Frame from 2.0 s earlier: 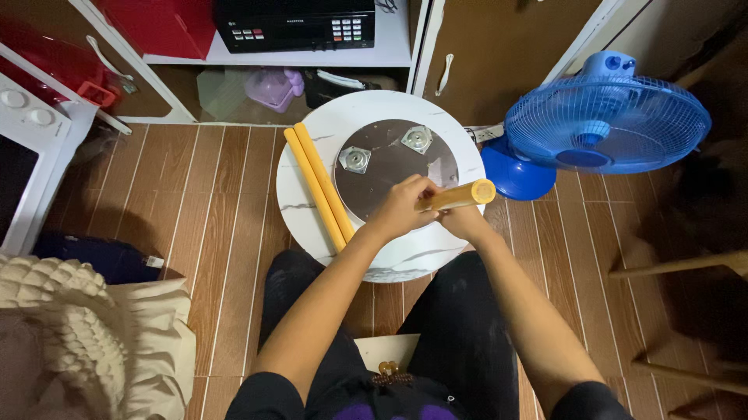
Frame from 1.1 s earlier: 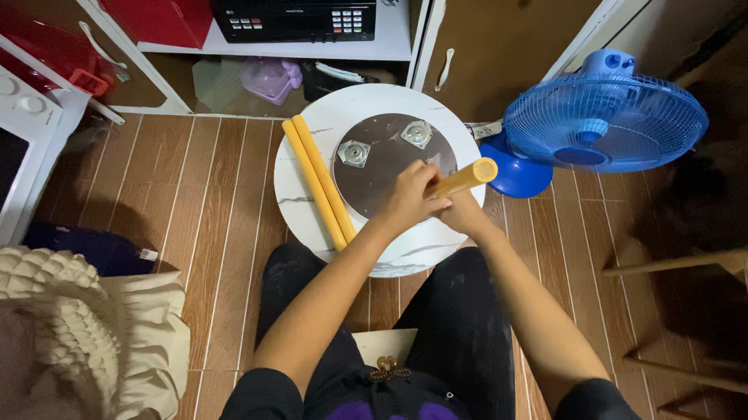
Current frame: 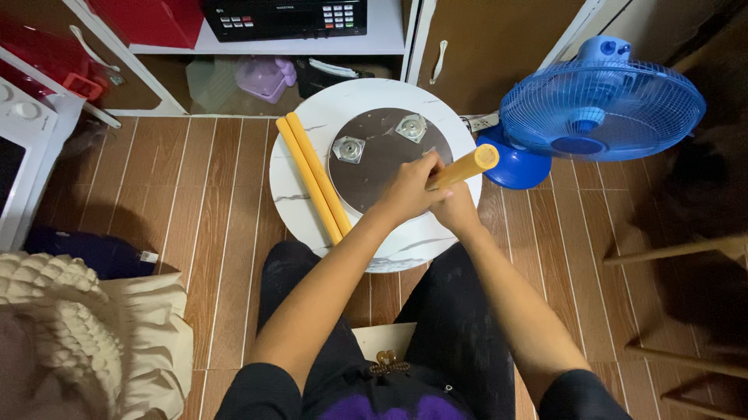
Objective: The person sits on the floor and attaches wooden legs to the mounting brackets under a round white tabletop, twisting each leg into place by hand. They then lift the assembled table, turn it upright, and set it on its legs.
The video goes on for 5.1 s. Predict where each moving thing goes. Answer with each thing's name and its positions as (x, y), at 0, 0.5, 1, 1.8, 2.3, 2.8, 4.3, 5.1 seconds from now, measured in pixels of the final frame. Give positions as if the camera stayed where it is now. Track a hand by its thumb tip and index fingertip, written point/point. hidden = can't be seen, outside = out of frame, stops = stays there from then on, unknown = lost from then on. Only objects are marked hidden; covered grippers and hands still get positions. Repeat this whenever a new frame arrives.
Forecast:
small round tabletop with dark underside and metal brackets: (389, 167) (389, 167) (390, 175) (406, 177) (407, 175) (411, 180) (409, 179) (401, 177)
yellow wooden table leg: (445, 177) (343, 75) stops
left hand: (452, 195)/(439, 173) (404, 199)/(396, 175) (377, 233)/(375, 201) (364, 213)/(378, 193) (401, 242)/(383, 212) (379, 230)/(370, 203) (385, 236)/(360, 196) (395, 245)/(389, 211)
right hand: (426, 192)/(425, 174) (433, 219)/(436, 184) (428, 227)/(407, 200) (414, 239)/(400, 214) (428, 222)/(409, 200) (402, 245)/(412, 205) (437, 237)/(437, 194) (440, 229)/(426, 192)

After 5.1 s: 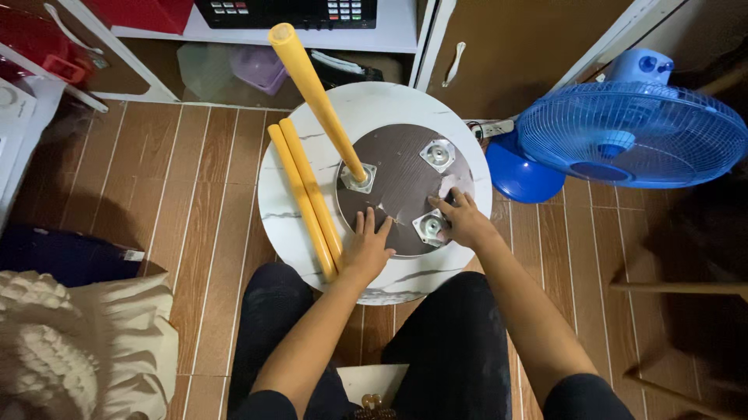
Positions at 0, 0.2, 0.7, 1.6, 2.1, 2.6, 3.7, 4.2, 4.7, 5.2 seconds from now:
yellow wooden table leg: (313, 191) (313, 191) (313, 191) (320, 185) (327, 181) (354, 175) (450, 209) stops
left hand: (393, 253)/(390, 218) (395, 252)/(391, 216) (370, 240)/(378, 207) (349, 233)/(346, 212) (353, 237)/(351, 209) (373, 204)/(379, 177) (453, 179)/(447, 153) stops
right hand: (442, 239)/(430, 199) (439, 236)/(429, 202) (417, 243)/(420, 207) (349, 239)/(358, 236) (357, 229)/(374, 227) (395, 189)/(408, 187) (459, 170)/(485, 147) (454, 177)/(476, 155) (456, 166)/(477, 140) (459, 168)/(477, 140)

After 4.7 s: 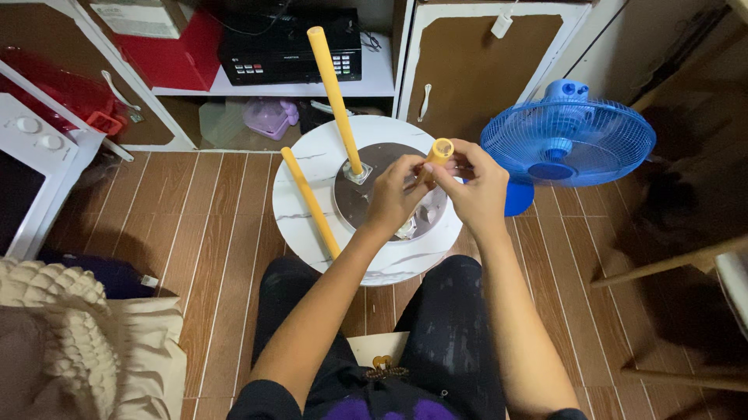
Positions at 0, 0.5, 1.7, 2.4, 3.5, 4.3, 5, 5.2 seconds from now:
yellow wooden table leg: (425, 178) (426, 179) (429, 186) (424, 192) (429, 193) (419, 195) stops
left hand: (432, 181)/(423, 163) (435, 180)/(422, 165) (437, 189)/(433, 167) (443, 194)/(423, 179) (442, 199)/(433, 173) (428, 195)/(419, 177) (425, 191)/(408, 175) (434, 203)/(409, 176)
right hand: (430, 165)/(444, 144) (432, 165)/(444, 143) (438, 176)/(449, 152) (424, 185)/(448, 165) (442, 186)/(447, 160) (419, 194)/(417, 162) (410, 189)/(407, 164) (418, 196)/(406, 171)

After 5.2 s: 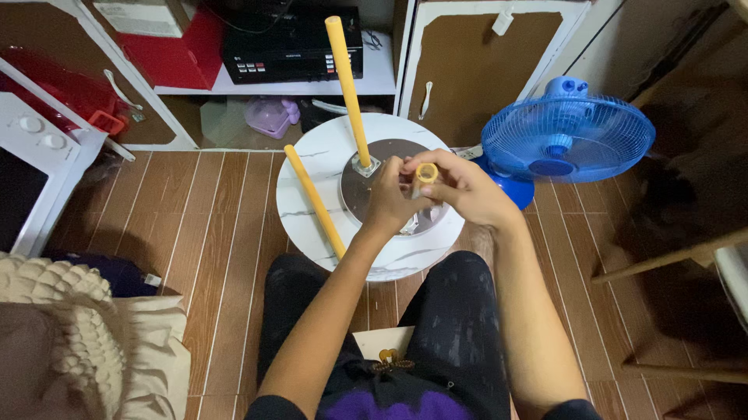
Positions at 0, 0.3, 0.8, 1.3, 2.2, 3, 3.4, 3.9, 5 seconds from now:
yellow wooden table leg: (418, 191) (426, 191) (432, 197) (434, 199) (435, 192) (427, 200) (428, 196) stops
left hand: (436, 199)/(411, 172) (434, 199)/(427, 179) (447, 205)/(437, 182) (449, 212)/(433, 189) (439, 203)/(437, 175) (443, 212)/(423, 188) (434, 205)/(429, 181) (437, 205)/(431, 178) (441, 199)/(430, 179)
right hand: (421, 192)/(409, 167) (426, 199)/(420, 165) (428, 197)/(445, 143) (435, 200)/(448, 143) (449, 186)/(454, 161) (425, 205)/(440, 168) (430, 210)/(446, 147) (436, 198)/(444, 150) (420, 188)/(450, 169)

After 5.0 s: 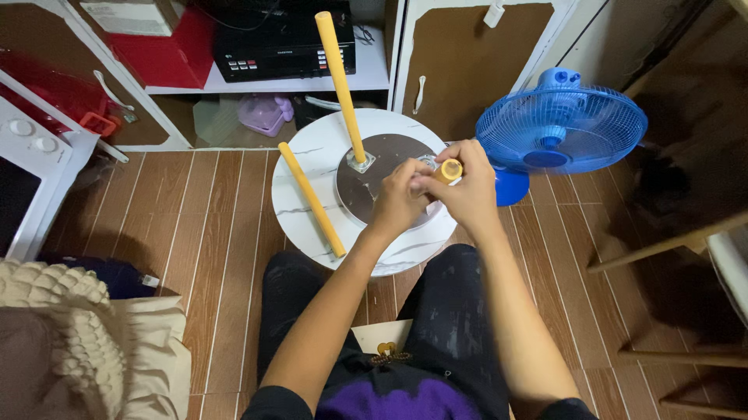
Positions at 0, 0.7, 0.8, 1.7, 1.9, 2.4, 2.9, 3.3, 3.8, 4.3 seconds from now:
left hand: (437, 193)/(425, 173) (439, 185)/(420, 169) (437, 185)/(420, 169) (445, 185)/(423, 169) (443, 188)/(423, 172) (445, 189)/(421, 176) (452, 196)/(437, 175) (439, 210)/(437, 188) (436, 201)/(433, 173) (443, 207)/(429, 183)
right hand: (415, 183)/(444, 163) (424, 180)/(429, 156) (423, 179)/(428, 156) (442, 183)/(425, 159) (440, 184)/(427, 159) (426, 184)/(429, 160) (444, 197)/(429, 153) (428, 209)/(427, 173) (450, 190)/(445, 157) (432, 194)/(447, 153)

